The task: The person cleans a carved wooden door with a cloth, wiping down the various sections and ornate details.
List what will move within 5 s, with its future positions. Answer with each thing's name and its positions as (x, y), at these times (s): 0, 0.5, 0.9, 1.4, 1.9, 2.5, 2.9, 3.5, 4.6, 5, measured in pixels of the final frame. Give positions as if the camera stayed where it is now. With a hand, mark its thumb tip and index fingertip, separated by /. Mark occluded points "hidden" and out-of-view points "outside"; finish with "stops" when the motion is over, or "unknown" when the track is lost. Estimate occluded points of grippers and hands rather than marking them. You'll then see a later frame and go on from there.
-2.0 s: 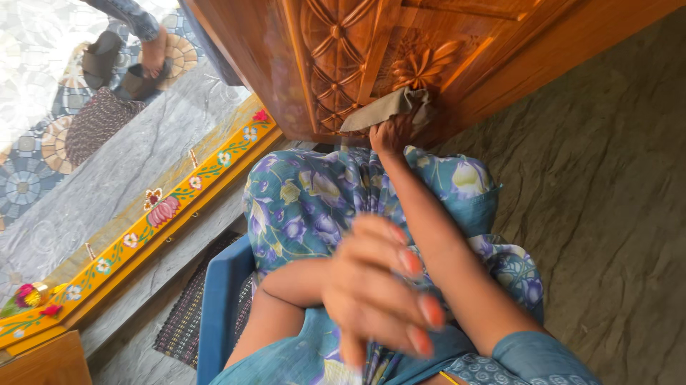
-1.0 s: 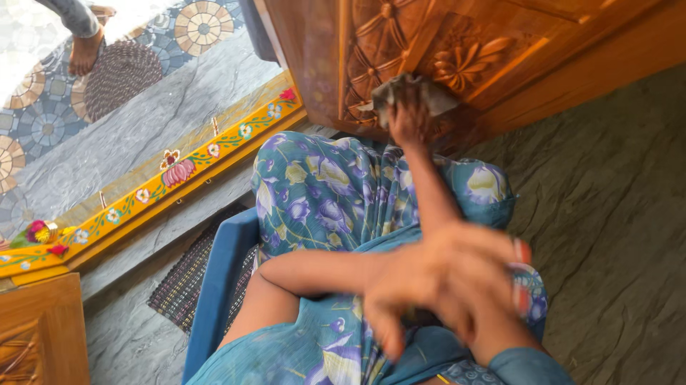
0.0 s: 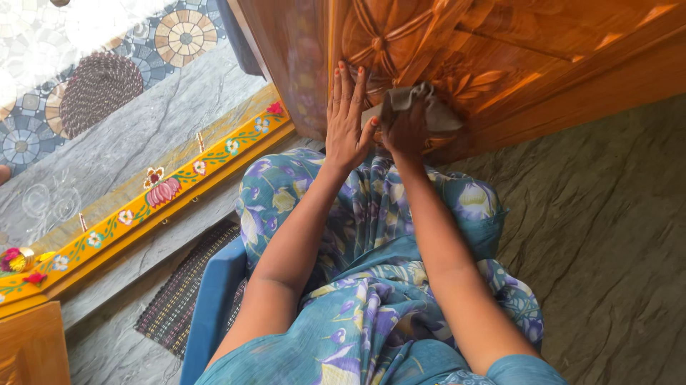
grey-beige cleaning cloth: (416, 109) (446, 94) (430, 103) (424, 105) (427, 103) (448, 112) (425, 115) (408, 119) (495, 112) (447, 131)
left hand: (379, 115)/(357, 68) (395, 123)/(385, 75) (392, 121)/(386, 76) (391, 120)/(388, 75) (390, 124)/(386, 79) (389, 122)/(382, 77) (387, 122)/(381, 77) (381, 121)/(373, 76) (390, 125)/(382, 79) (391, 127)/(382, 81)
right hand: (381, 111)/(392, 90) (422, 89)/(466, 79) (400, 101)/(422, 86) (388, 106)/(407, 83) (399, 105)/(425, 83) (419, 109)/(428, 119) (407, 113)/(425, 114) (370, 120)/(395, 108) (492, 96)/(542, 106) (432, 122)/(474, 134)

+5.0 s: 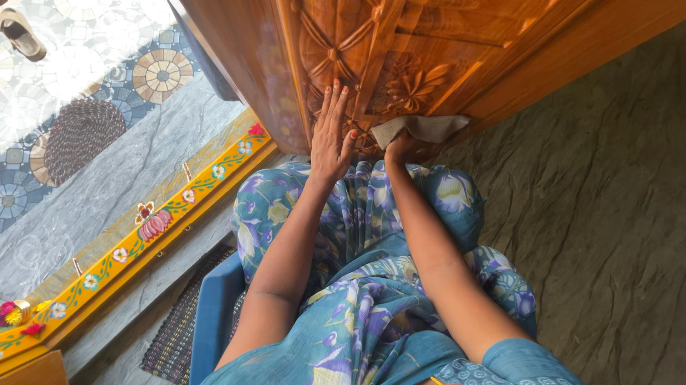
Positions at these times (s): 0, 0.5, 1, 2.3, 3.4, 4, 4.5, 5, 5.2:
grey-beige cleaning cloth: (420, 128) (396, 108) (432, 99) (288, 65) (294, 54) (318, 107) (293, 54) outside outside
left hand: (357, 130)/(343, 88) (357, 132)/(342, 91) (362, 138)/(346, 95) (339, 68)/(303, 27) (313, 50)/(302, 14) (322, 106)/(317, 90) (331, 47)/(325, 21) outside outside
right hand: (405, 121)/(446, 128) (357, 126)/(376, 113) (407, 97)/(426, 74) (434, 98)/(480, 82) (433, 95)/(474, 81) (440, 94)/(481, 81) (432, 97)/(469, 80) stops

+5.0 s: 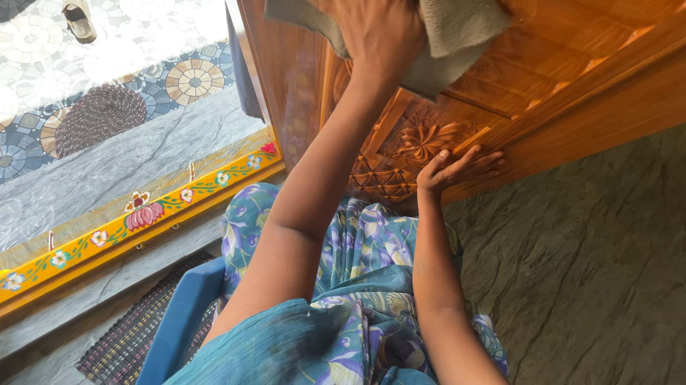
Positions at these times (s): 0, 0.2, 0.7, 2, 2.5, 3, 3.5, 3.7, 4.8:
grey-beige cleaning cloth: (413, 32) (389, 45) (305, 103) (530, 80) (395, 74) (300, 96) (341, 100) (394, 100) (402, 124)
left hand: (422, 2)/outside (440, 42)/outside (322, 98)/(295, 76) (557, 106)/(607, 86) (448, 88)/(441, 51) (319, 89)/(289, 74) (363, 95)/(342, 76) (426, 107)/(425, 86) (420, 146)/(419, 125)
right hand: (448, 152)/(481, 145) (450, 154)/(481, 146) (448, 152)/(478, 145) (448, 156)/(485, 151) (453, 157)/(490, 153) (444, 155)/(484, 156) (445, 150)/(484, 151) (450, 158)/(487, 151) (413, 158)/(437, 131)

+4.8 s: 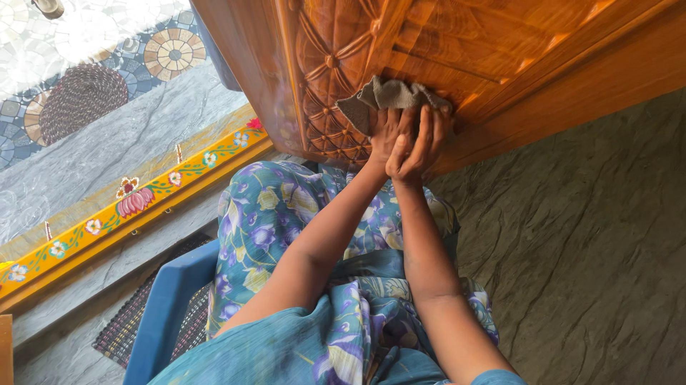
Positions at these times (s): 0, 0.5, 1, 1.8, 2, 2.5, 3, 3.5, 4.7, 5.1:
grey-beige cleaning cloth: (391, 103) (412, 113) (387, 134) (419, 125) (430, 102) (404, 120) (386, 129) (410, 113) (385, 141) (435, 121)
left hand: (415, 124)/(412, 101) (373, 143)/(375, 116) (358, 113)/(341, 78) (357, 132)/(346, 94) (356, 131)/(346, 96) (354, 130)/(344, 99) (357, 137)/(351, 102) (361, 134)/(351, 101) (362, 129)/(360, 94) (365, 132)/(362, 97)
right hand: (401, 140)/(426, 109) (398, 116)/(450, 102) (363, 131)/(378, 110) (395, 124)/(439, 115) (389, 99)/(429, 81) (372, 121)/(418, 108) (366, 130)/(398, 118) (386, 111)/(439, 101) (358, 136)/(368, 126) (404, 112)/(425, 99)

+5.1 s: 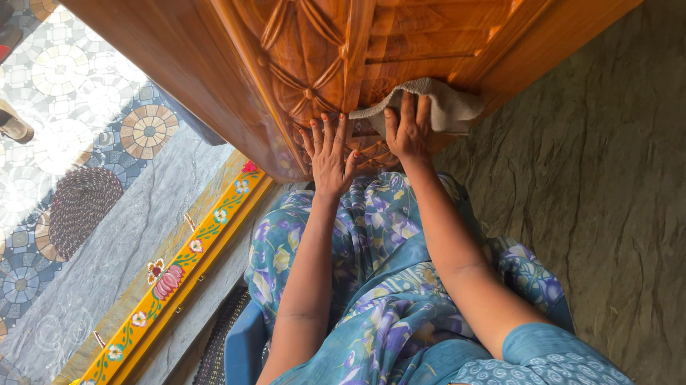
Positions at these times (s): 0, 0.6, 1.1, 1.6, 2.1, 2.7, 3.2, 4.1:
grey-beige cleaning cloth: (423, 107) (402, 120) (413, 100) (396, 128) (399, 98) (421, 78) (441, 132) (363, 128)
left hand: (359, 149)/(341, 115) (358, 152)/(340, 118) (356, 149)/(341, 116) (354, 154)/(339, 119) (351, 157)/(333, 123) (351, 154)/(333, 121) (351, 153)/(333, 119) (340, 155)/(326, 138)
right hand: (388, 112)/(404, 90) (368, 124)/(404, 102) (380, 104)/(398, 78) (369, 138)/(396, 116) (375, 109)/(388, 79) (391, 81)/(416, 52) (392, 111)/(429, 77) (331, 145)/(331, 117)

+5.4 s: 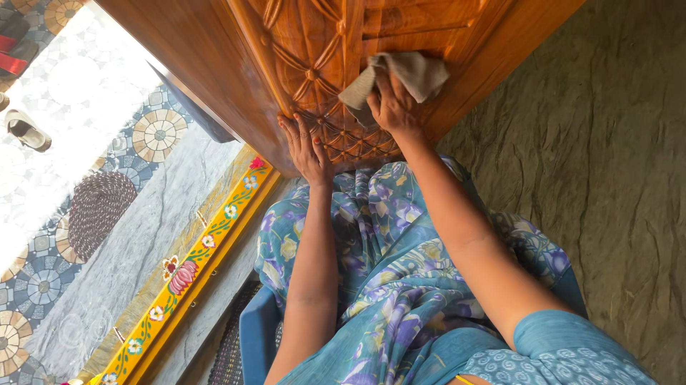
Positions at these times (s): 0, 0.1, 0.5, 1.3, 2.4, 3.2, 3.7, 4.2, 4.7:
grey-beige cleaning cloth: (397, 80) (397, 82) (381, 122) (297, 111) (315, 135) (333, 107) (347, 87) (353, 134) (391, 67)
left hand: (314, 136)/(296, 114) (314, 136)/(297, 114) (309, 139)/(293, 116) (265, 147)/(256, 122) (251, 151)/(236, 124) (289, 139)/(280, 109) (290, 141)/(280, 112) (297, 134)/(287, 107) (306, 128)/(283, 103)
right hand: (366, 93)/(380, 62) (368, 95)/(388, 63) (357, 135)/(373, 112) (284, 125)/(256, 109) (313, 138)/(292, 134) unknown

